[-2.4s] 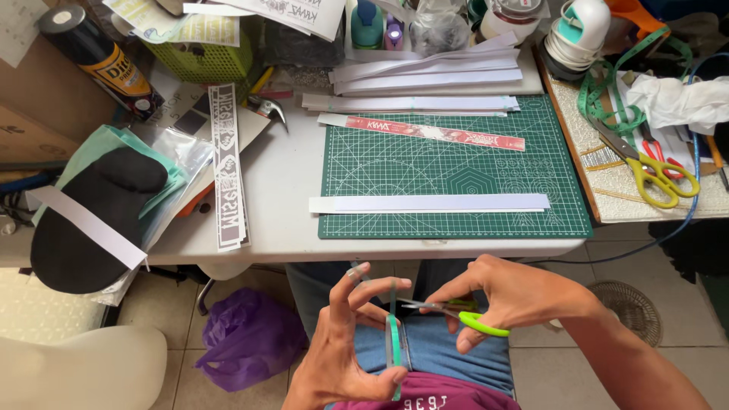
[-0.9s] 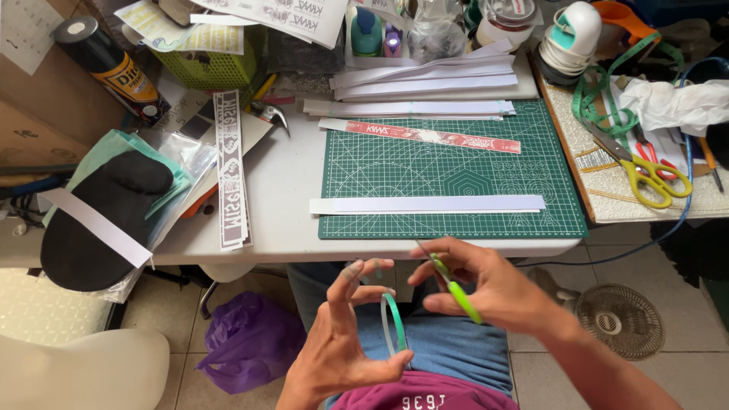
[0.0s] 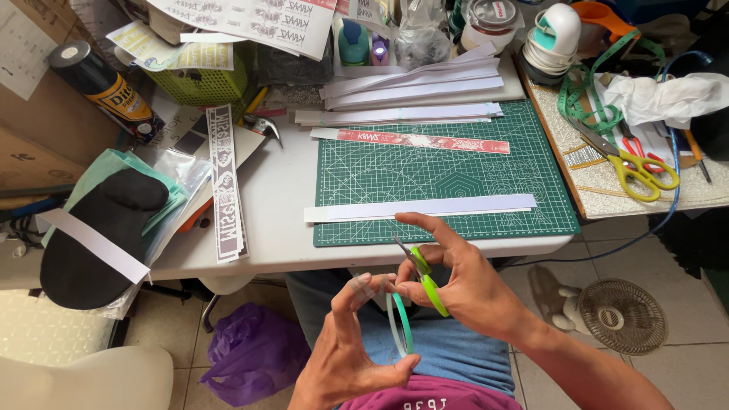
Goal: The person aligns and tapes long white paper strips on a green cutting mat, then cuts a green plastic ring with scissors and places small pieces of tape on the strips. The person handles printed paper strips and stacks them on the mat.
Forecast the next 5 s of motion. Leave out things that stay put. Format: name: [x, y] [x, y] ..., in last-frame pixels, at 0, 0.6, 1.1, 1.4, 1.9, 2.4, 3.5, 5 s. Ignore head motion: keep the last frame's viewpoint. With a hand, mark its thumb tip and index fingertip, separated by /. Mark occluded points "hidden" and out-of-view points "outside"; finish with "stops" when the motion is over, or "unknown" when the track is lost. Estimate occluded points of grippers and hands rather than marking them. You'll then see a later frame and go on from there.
small green-handled scissors: [419, 270] [422, 261] [446, 272] [458, 308] [451, 313] [453, 311] [461, 213] [390, 165]
thin green tape roll: [400, 327] [401, 333] [394, 341] [392, 341] [397, 346] [398, 347] [331, 195] [328, 166]
left hand: [416, 358]/[364, 275] [416, 360]/[365, 272] [408, 372]/[352, 280] [404, 371]/[348, 277] [409, 376]/[360, 279] [409, 379]/[362, 279] [351, 215]/[310, 154] [414, 236]/[369, 184]
right hand: [398, 294]/[395, 218] [396, 289]/[395, 209] [417, 298]/[405, 246] [471, 357]/[434, 310] [463, 362]/[426, 313] [463, 356]/[432, 315] [451, 235]/[488, 224] [413, 186]/[404, 174]

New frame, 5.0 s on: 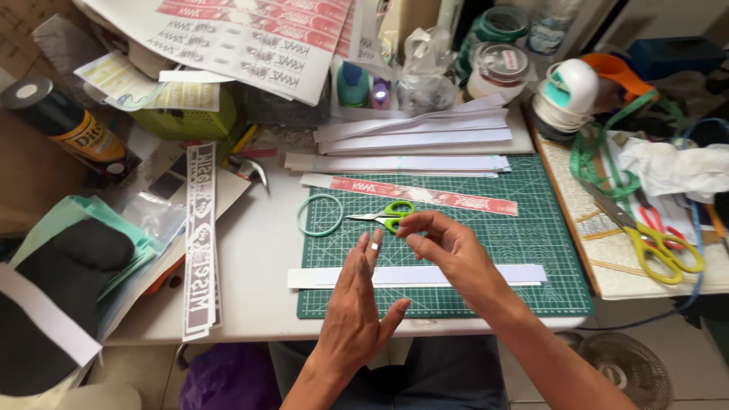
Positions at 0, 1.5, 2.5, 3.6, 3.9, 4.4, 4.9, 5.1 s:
small piece of green tape: [375, 246] [427, 244] [423, 250] stops
left hand: [410, 299]/[363, 248] [464, 373]/[447, 336] [472, 379]/[450, 330] [485, 402]/[452, 334] [489, 403]/[453, 330] [495, 403]/[459, 331] [498, 408]/[461, 332] [498, 407]/[462, 331]
right hand: [410, 242]/[401, 225] [438, 278]/[424, 261] [436, 285]/[419, 267] [439, 283]/[424, 266] [437, 283]/[417, 261] [444, 283]/[437, 261] stops

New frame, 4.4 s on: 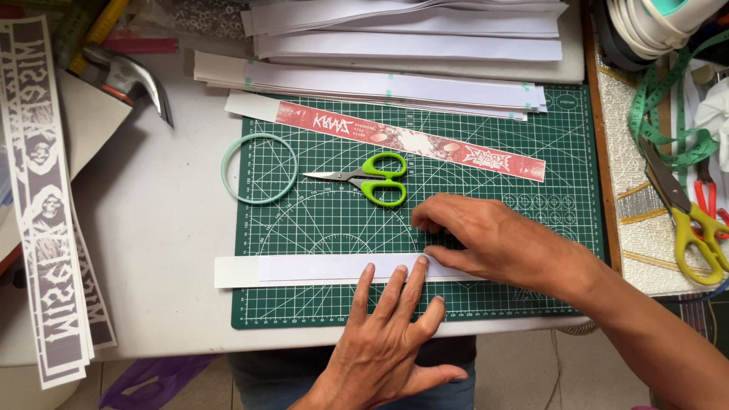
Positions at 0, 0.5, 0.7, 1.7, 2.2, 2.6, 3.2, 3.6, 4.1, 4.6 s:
left hand: [464, 378]/[435, 303] [467, 383]/[437, 303] [468, 383]/[438, 303] [468, 381]/[437, 301] [464, 373]/[431, 293] [442, 375]/[407, 289] [348, 345]/[292, 289] [327, 347]/[270, 287] [348, 380]/[324, 302] outside/[407, 327]
right hand: [426, 255]/[420, 225] [424, 257]/[426, 225] [422, 258]/[424, 224] [423, 257]/[424, 217] [460, 263]/[456, 234] [446, 293]/[446, 262] [465, 289]/[459, 260] [453, 287]/[451, 259] [453, 300]/[456, 272] [444, 302]/[451, 275]

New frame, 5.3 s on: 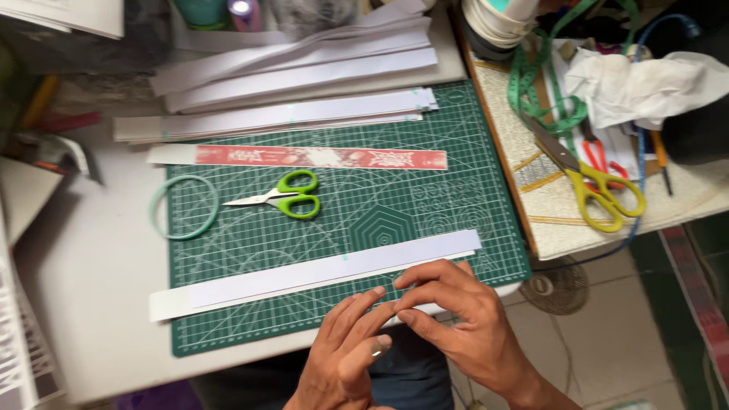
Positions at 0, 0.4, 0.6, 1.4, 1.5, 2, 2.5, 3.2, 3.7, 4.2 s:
small piece of green tape: [395, 309] [489, 225] [471, 232] stops
left hand: [403, 403]/[380, 335] [502, 351]/[477, 289] [506, 346]/[479, 286] [510, 356]/[475, 285] [511, 361]/[475, 284] [519, 361]/[480, 279] [526, 368]/[484, 277] [530, 372]/[488, 278] [533, 372]/[489, 278] [533, 366]/[488, 273]
right hand: [410, 316]/[410, 305] [501, 234]/[494, 225] [480, 233]/[477, 229] [470, 235]/[473, 231] [470, 235]/[473, 231] [471, 236]/[474, 232] [478, 241]/[475, 229] [477, 241]/[487, 225] [477, 241]/[491, 227] [481, 240]/[495, 227]

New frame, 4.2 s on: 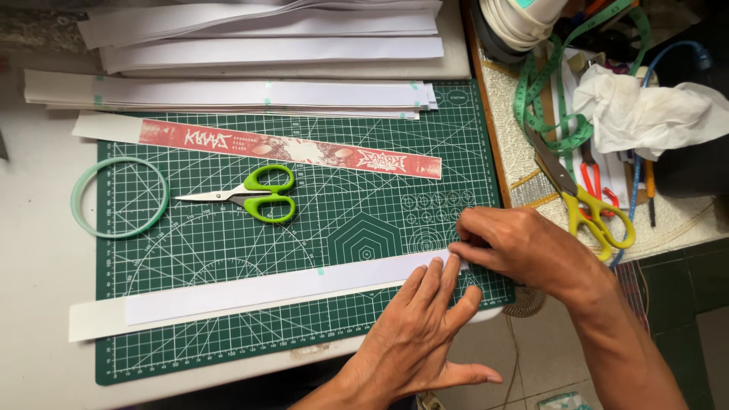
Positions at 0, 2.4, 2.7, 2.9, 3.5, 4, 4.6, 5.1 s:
small piece of green tape: [452, 251] hidden [472, 249] stops
small piece of green tape: hidden hidden [205, 403] [233, 395] outside [276, 366] [217, 271] [216, 276]
left hand: [499, 384]/[462, 285] outside/[209, 359] outside/[156, 388] outside/[194, 378] outside/[262, 374] outside/[255, 337] [286, 375]/[250, 299] [292, 380]/[254, 303]

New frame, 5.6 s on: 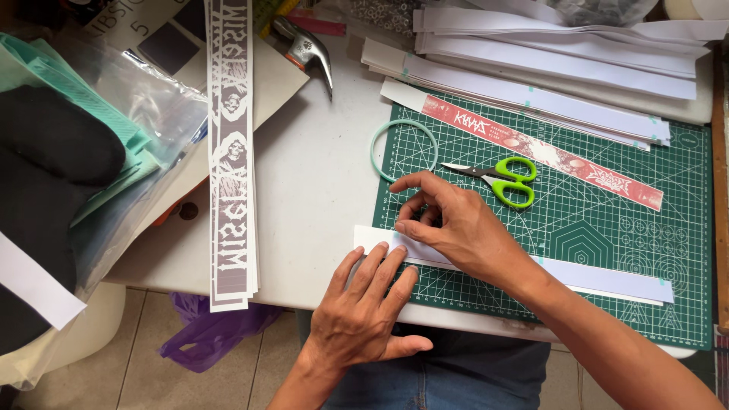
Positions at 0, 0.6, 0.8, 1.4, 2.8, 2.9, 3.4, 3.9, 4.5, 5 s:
left hand: [435, 346]/[407, 269] [441, 341]/[410, 266] [443, 340]/[411, 265] [445, 339]/[412, 265] [437, 334]/[403, 265] [432, 333]/[399, 264] [402, 302]/[375, 240] [371, 295]/[363, 227] outside/[486, 305] [471, 373]/[477, 290]
right hand: [399, 227]/[393, 193] [401, 234]/[401, 194] [406, 227]/[411, 199] [404, 228]/[416, 202] [420, 255]/[402, 234] [417, 254]/[399, 234] [431, 243]/[409, 217] [458, 368]/[452, 350] [495, 330]/[494, 311] [482, 319]/[498, 299]

